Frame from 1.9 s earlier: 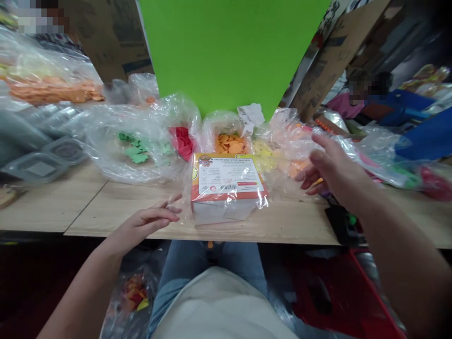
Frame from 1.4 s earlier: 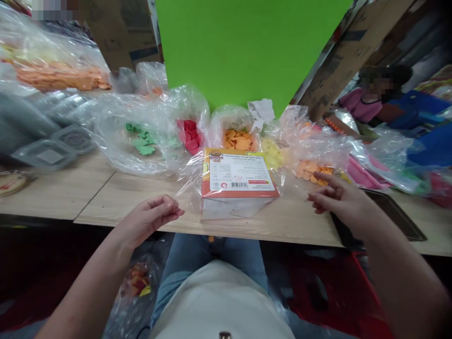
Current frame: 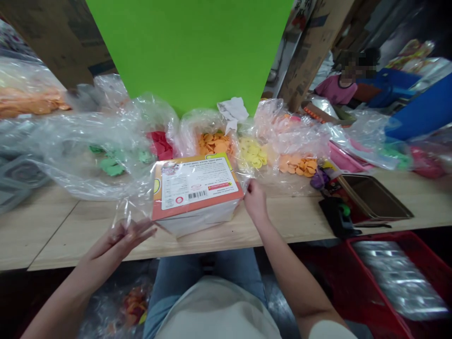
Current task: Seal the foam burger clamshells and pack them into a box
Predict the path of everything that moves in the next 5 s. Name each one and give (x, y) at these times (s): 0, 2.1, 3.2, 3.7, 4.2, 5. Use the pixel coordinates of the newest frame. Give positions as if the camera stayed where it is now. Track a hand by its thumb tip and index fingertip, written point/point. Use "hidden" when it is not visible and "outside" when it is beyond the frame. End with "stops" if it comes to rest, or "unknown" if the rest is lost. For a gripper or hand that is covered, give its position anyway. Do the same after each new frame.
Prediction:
yellow and orange burger display box: (196, 193) (198, 190) (196, 192) (199, 231) (207, 239) (206, 235)
clear plastic wrapping bag: (189, 198) (195, 184) (198, 181) (203, 222) (211, 263) (210, 267)
left hand: (138, 235)/(135, 239) (141, 189)/(153, 182) (152, 185)/(156, 184) (152, 285)/(138, 258) unknown
right hand: (243, 186)/(243, 187) (246, 184)/(238, 183) (232, 184)/(231, 191) (244, 247)/(242, 233) (246, 279)/(243, 265) (256, 216)/(253, 203)

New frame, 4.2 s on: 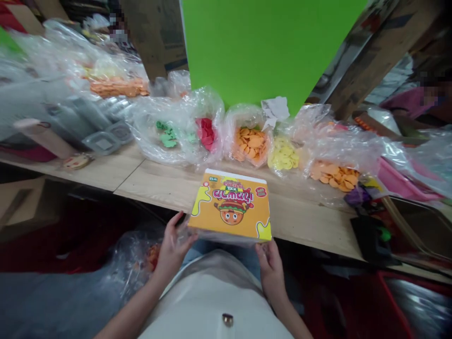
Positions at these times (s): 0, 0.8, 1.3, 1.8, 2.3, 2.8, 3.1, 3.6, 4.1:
yellow and orange burger display box: (232, 206) (232, 203) (232, 203) (232, 203) (233, 203) (233, 205) (234, 201) (235, 198) (240, 182)
clear plastic wrapping bag: (229, 231) (227, 235) (227, 235) (227, 235) (228, 229) (231, 231) (231, 231) (228, 223) (236, 180)
right hand: (260, 244)/(258, 237) (279, 199)/(277, 191) (266, 186)/(267, 174) (271, 180)/(269, 176) (272, 211)/(259, 208) (276, 217)/(263, 214) (265, 192)/(251, 197) (255, 241)/(258, 219) (267, 205)/(264, 201)

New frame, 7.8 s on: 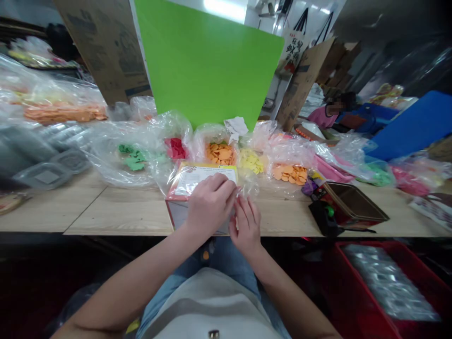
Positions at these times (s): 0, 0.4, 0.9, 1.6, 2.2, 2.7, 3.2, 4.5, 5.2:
clear plastic wrapping bag: (210, 186) (211, 181) (201, 185) (191, 184) (186, 181) (190, 179) (188, 176) (177, 160) (182, 158)
left hand: (235, 190)/(232, 194) (232, 152)/(220, 157) (225, 220)/(236, 209) (231, 224)/(239, 206) (170, 199)/(170, 194) (174, 177)/(176, 177) (158, 176)/(160, 176) (113, 105)/(114, 112) (119, 108)/(117, 112)
right hand: (234, 222)/(231, 205) (239, 197)/(254, 177) (227, 162)/(214, 152) (189, 164)/(196, 165) (203, 135)/(206, 138) (205, 131)/(207, 133) (205, 126)/(209, 128) (186, 123)/(186, 114) (209, 110)/(215, 118)

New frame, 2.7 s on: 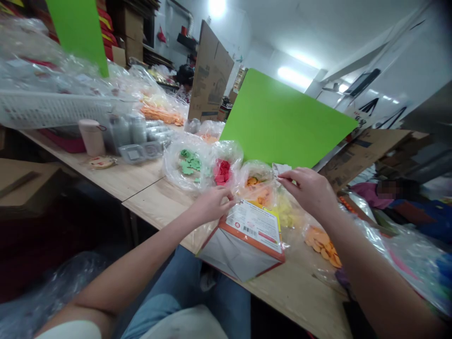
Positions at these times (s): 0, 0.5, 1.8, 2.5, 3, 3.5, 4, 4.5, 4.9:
clear plastic wrapping bag: (249, 213) (250, 210) (251, 194) (255, 194) (252, 192) (251, 191) (254, 195) stops
left hand: (237, 204)/(234, 203) (227, 199)/(225, 198) (232, 142)/(226, 144) (231, 144)/(226, 144) (235, 140)/(231, 145) (233, 139)/(229, 146) (247, 168)/(245, 146) (246, 164)/(245, 160) (247, 161)/(246, 165)
right hand: (282, 180)/(280, 180) (283, 176)/(282, 177) (269, 168)/(269, 160) (291, 165)/(292, 172) (266, 166)/(266, 157) (261, 160)/(261, 161) (269, 153)/(269, 159) (264, 159)/(263, 149) (257, 158)/(253, 159)

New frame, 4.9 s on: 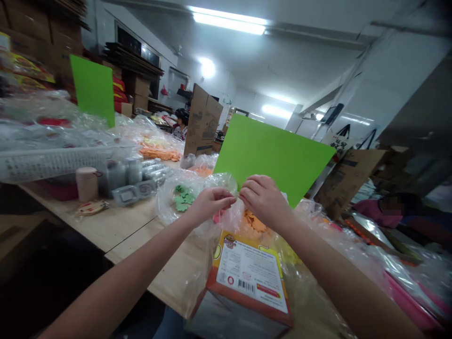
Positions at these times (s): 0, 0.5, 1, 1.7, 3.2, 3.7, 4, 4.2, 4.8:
clear plastic wrapping bag: (242, 237) (241, 238) (242, 235) (242, 237) (264, 240) (252, 251) (249, 260) (248, 283) (241, 278)
left hand: (235, 200)/(236, 203) (233, 204)/(233, 206) (234, 204)/(231, 209) (235, 205)/(231, 209) (221, 189)/(218, 188) (228, 202)/(225, 203) (205, 257)/(206, 261) (183, 314)/(192, 319) (174, 285)/(186, 292)
right hand: (244, 197)/(240, 197) (240, 203)/(240, 193) (249, 184)/(247, 188) (240, 188)/(238, 192) (354, 242)/(352, 242) outside/(217, 314) (236, 320)/(233, 286) unknown

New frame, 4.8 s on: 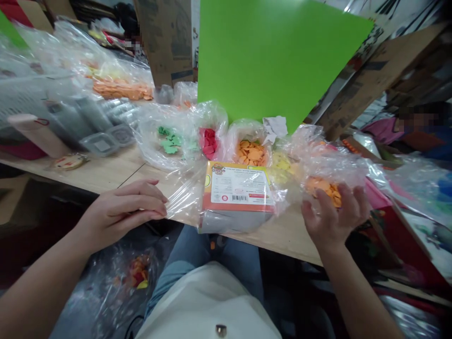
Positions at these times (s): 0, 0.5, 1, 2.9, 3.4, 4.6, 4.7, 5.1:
yellow and orange burger display box: (237, 196) (237, 196) (237, 196) (224, 192) (225, 194) (219, 182) (221, 180) (223, 178)
clear plastic wrapping bag: (225, 198) (227, 195) (223, 200) (211, 194) (216, 197) (219, 179) stops
right hand: (309, 202)/(314, 191) (335, 197)/(301, 206) (330, 198)/(333, 212) (255, 187)/(253, 180) stops

